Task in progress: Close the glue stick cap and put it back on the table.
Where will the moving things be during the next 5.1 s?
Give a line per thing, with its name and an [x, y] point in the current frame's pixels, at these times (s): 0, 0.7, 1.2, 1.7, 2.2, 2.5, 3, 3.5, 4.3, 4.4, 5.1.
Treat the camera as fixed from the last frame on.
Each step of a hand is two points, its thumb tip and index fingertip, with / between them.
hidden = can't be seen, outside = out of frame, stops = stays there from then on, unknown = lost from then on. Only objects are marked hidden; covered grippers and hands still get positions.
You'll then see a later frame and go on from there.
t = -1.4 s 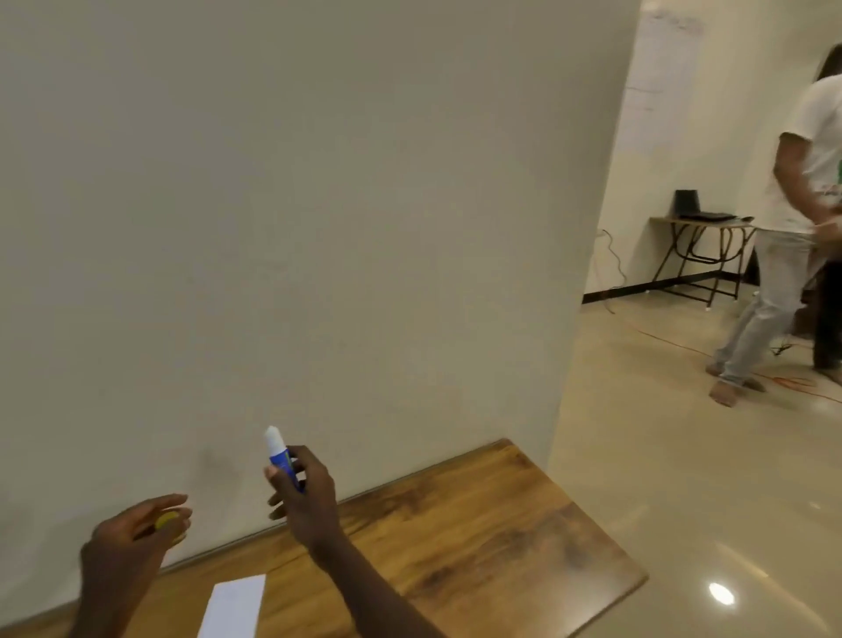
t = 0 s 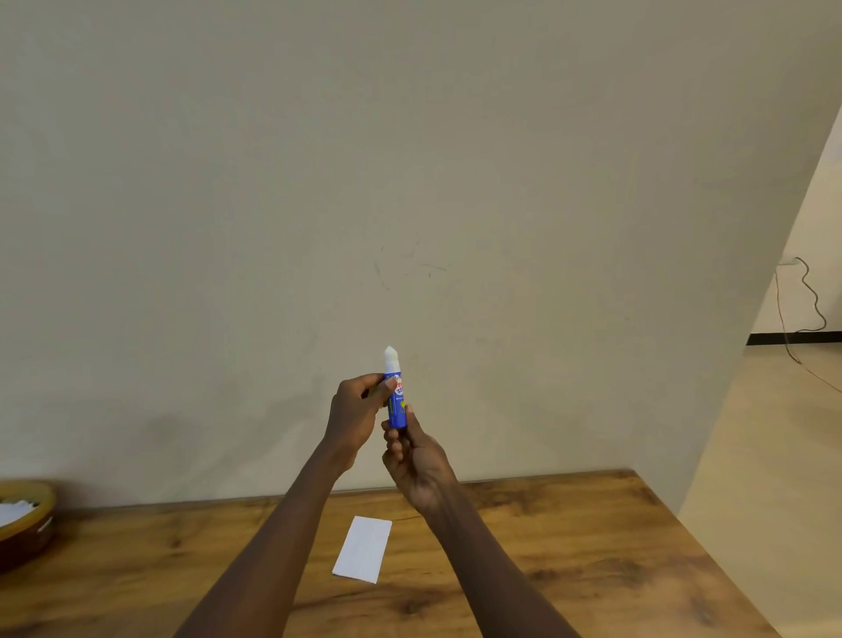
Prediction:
blue glue stick: [396, 395] [397, 386] [396, 382] [400, 383] [400, 372] [408, 375] [408, 382] stops
left hand: [393, 379]/[399, 387] [392, 368]/[401, 373] [389, 364]/[398, 371] [393, 365]/[402, 369] [392, 354]/[402, 353] [398, 355]/[408, 353] [399, 360]/[408, 364] [391, 361]/[402, 365] stops
right hand: [405, 407]/[380, 422] [409, 395]/[382, 413] [413, 385]/[380, 407] [422, 388]/[386, 401] [412, 386]/[394, 392] [416, 387]/[397, 395] [415, 394]/[395, 410] [410, 388]/[379, 410] [412, 394]/[385, 404] [407, 398]/[392, 398] [402, 401]/[398, 396]

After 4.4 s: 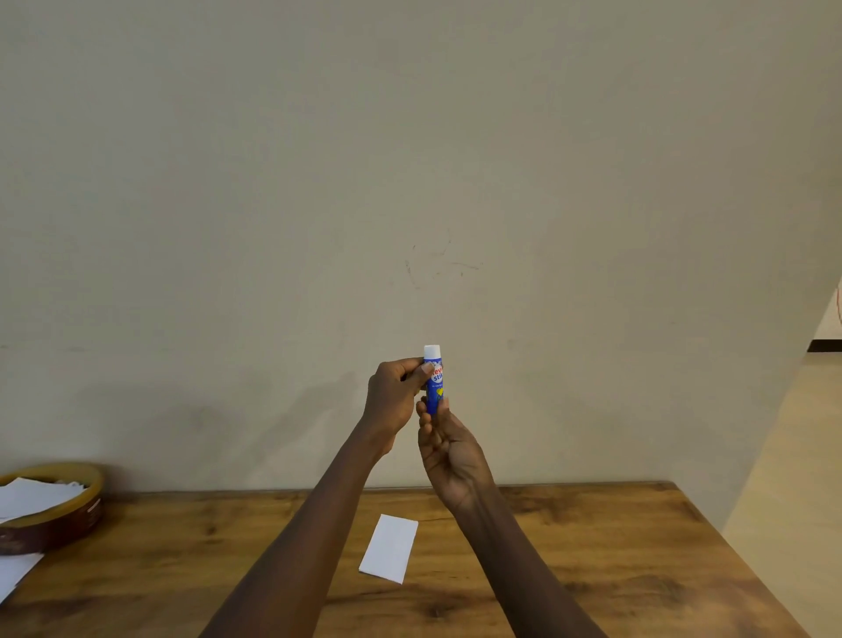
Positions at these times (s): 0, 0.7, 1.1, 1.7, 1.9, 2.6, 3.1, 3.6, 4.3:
blue glue stick: [434, 384] [434, 382] [444, 390] [439, 394] [440, 395] [435, 421] [441, 411] [459, 423] [492, 549]
yellow glue stick cap: hidden hidden hidden hidden hidden [430, 382] [440, 381] [466, 396] [489, 531]
left hand: [427, 361]/[433, 362] [428, 365]/[432, 365] [438, 372]/[440, 371] [431, 375]/[432, 373] [433, 375]/[434, 371] [424, 366]/[431, 352] [438, 361]/[446, 350] [474, 374]/[475, 354] [402, 528]/[392, 512]
right hand: [438, 400]/[423, 400] [433, 404]/[429, 397] [446, 401]/[438, 401] [445, 407]/[432, 406] [445, 408]/[432, 404] [431, 437]/[429, 417] [442, 422]/[436, 404] [452, 434]/[446, 418] [490, 557]/[492, 542]

